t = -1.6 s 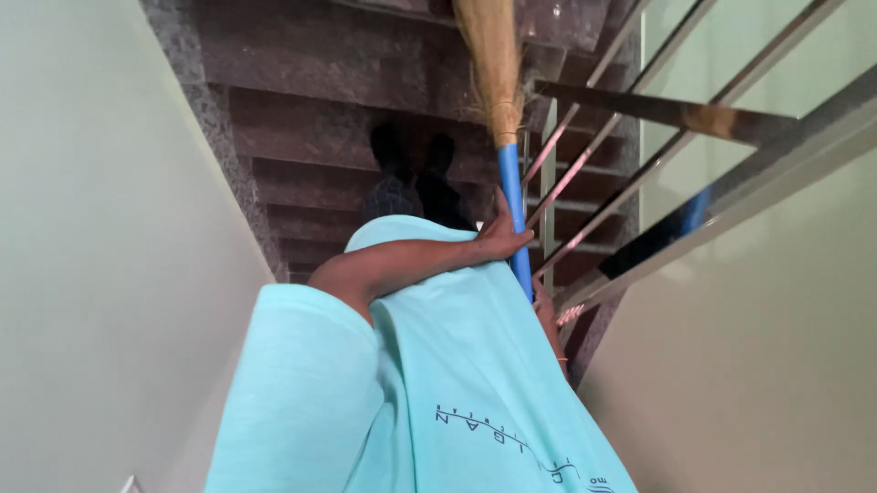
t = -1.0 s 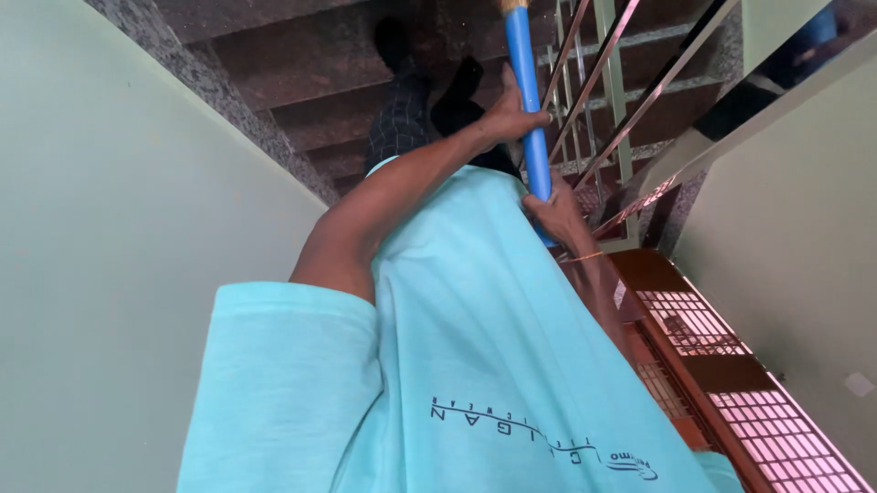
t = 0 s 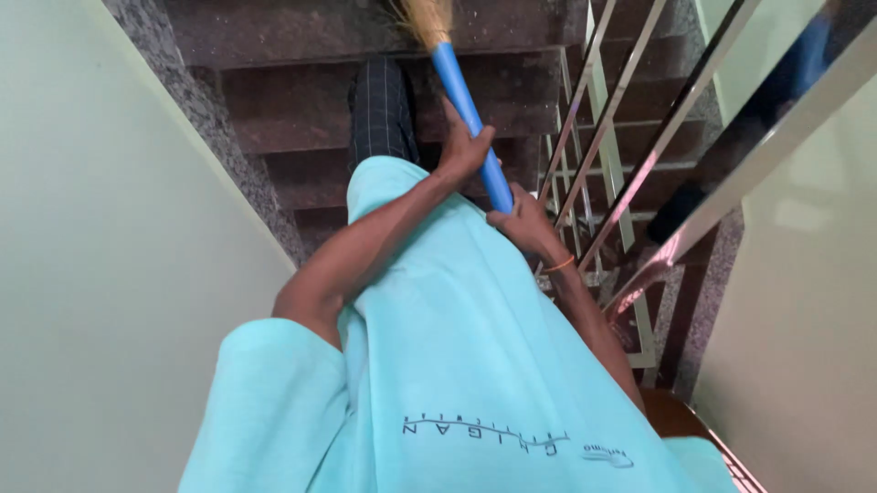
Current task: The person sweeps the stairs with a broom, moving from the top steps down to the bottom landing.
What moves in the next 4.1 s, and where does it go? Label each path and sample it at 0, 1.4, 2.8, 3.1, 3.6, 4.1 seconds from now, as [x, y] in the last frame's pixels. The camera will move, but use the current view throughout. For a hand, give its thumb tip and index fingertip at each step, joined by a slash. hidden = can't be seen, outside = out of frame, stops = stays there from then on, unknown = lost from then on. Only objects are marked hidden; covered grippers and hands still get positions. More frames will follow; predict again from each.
grass broom with blue handle: [444, 55] [236, 51] [539, 154] [523, 165] [500, 173] [487, 198]
left hand: [490, 134]/[445, 99] [349, 88]/[312, 86] [550, 237]/[511, 196] [554, 248]/[510, 213] [523, 263]/[485, 220] [478, 274]/[462, 221]
right hand: [493, 219]/[505, 197] [360, 188]/[368, 160] [517, 299]/[528, 284] [541, 322]/[550, 300] [497, 326]/[505, 310] [433, 315]/[441, 315]

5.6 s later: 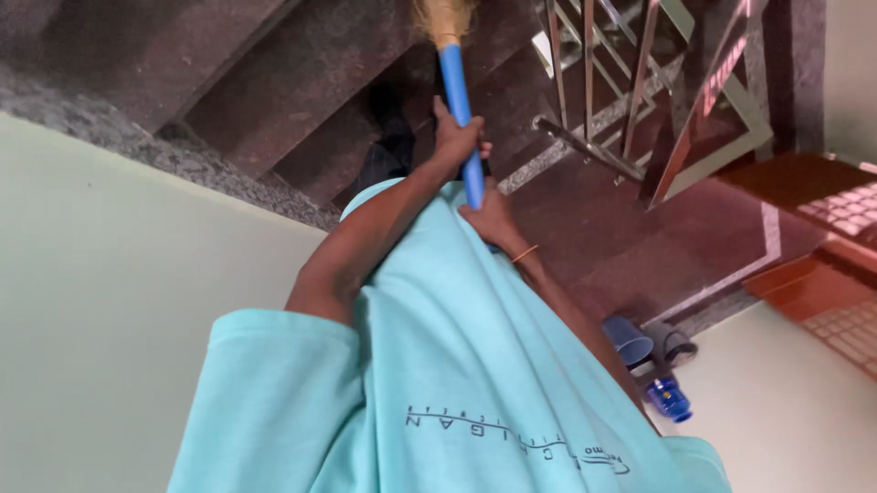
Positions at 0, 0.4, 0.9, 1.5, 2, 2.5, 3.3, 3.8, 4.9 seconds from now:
grass broom with blue handle: [451, 55] [449, 55] [440, 64] [359, 139] [338, 142] [334, 169] [436, 110] [513, 122] [466, 148]
left hand: [478, 127]/[434, 100] [482, 137]/[450, 102] [496, 137]/[457, 115] [440, 155]/[398, 156] [420, 133]/[381, 144] [414, 148]/[380, 157] [508, 160]/[468, 147] [548, 179]/[514, 158] [526, 191]/[488, 182]
right hand: [467, 207]/[482, 191] [470, 213]/[481, 195] [500, 196]/[502, 158] [475, 203]/[465, 179] [462, 189]/[449, 168] [458, 210]/[440, 191] [520, 215]/[516, 199] [529, 225]/[530, 213] [530, 235]/[533, 219]

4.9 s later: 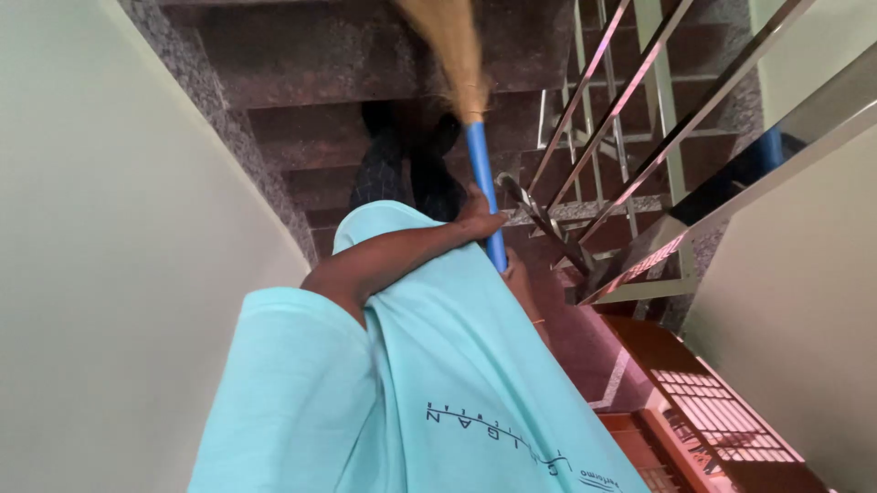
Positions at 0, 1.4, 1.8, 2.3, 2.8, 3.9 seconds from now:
grass broom with blue handle: [473, 125] [435, 123] [446, 148] [359, 163] [351, 162] [334, 159]
left hand: [510, 212]/[473, 180] [467, 194]/[447, 163] [476, 213]/[453, 180] [420, 197]/[382, 179] [422, 181]/[384, 171] [407, 197]/[376, 183]
right hand: [489, 265]/[499, 250] [449, 255]/[466, 230] [452, 259]/[470, 237] [426, 262]/[434, 236] [440, 244]/[439, 214] [414, 260]/[413, 229]

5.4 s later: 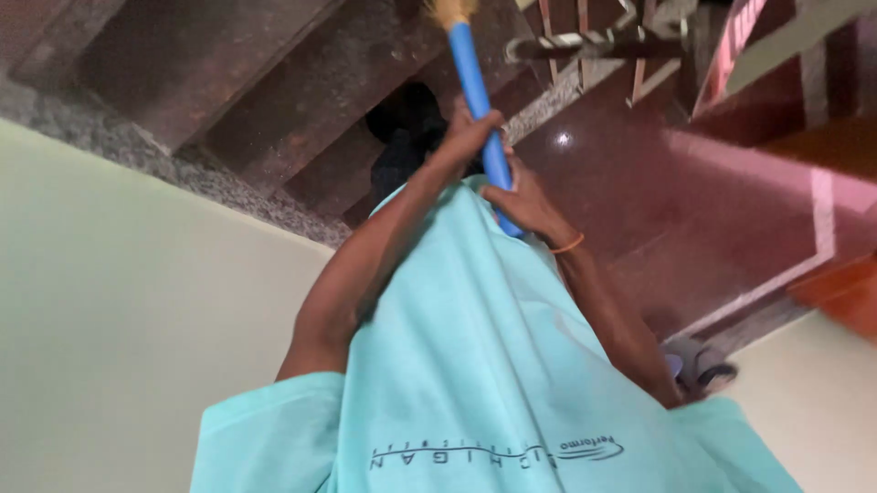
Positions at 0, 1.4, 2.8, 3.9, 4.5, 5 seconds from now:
grass broom with blue handle: [462, 38] [526, 68] [440, 142] [382, 168] [513, 128] [566, 118]
left hand: [498, 117]/[481, 99] [570, 123]/[543, 103] [488, 147]/[450, 154] [446, 138]/[414, 165] [587, 149]/[543, 141] [605, 157]/[565, 138]
right hand: [486, 192]/[489, 155] [568, 189]/[566, 177] [527, 209]/[514, 193] [506, 177]/[492, 165] [624, 202]/[609, 179] [610, 217]/[611, 214]

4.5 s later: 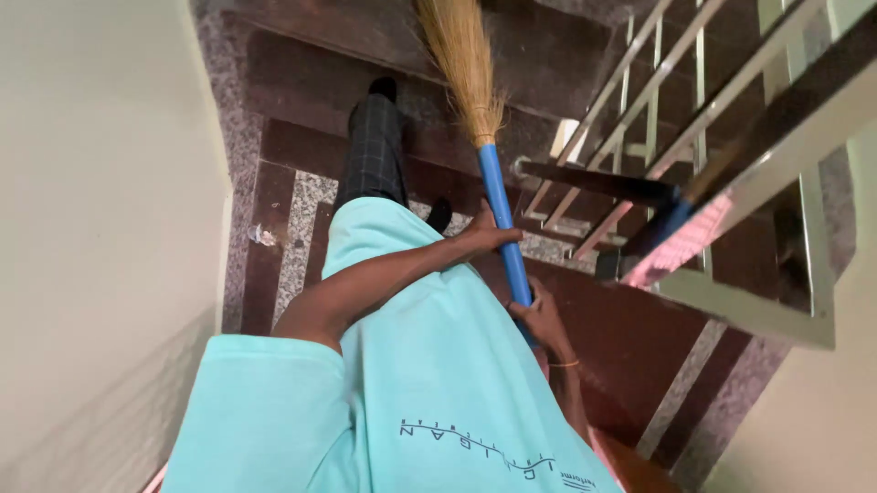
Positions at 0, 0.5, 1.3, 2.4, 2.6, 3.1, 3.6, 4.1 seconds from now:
grass broom with blue handle: [486, 147] [526, 204] [393, 137] [374, 162] [389, 186] [475, 262] [408, 253] [373, 241]
left hand: [521, 235]/[494, 199] [523, 272]/[508, 227] [439, 195]/[402, 179] [444, 204]/[407, 193] [454, 233]/[413, 217] [487, 326]/[471, 292] [437, 314]/[412, 276] [406, 278]/[379, 250]
right hand: [510, 305]/[515, 277] [481, 322]/[485, 323] [429, 252]/[432, 229] [438, 270]/[442, 250] [446, 302]/[448, 280] [459, 384]/[465, 372] [400, 371]/[404, 359] [364, 339]/[368, 336]

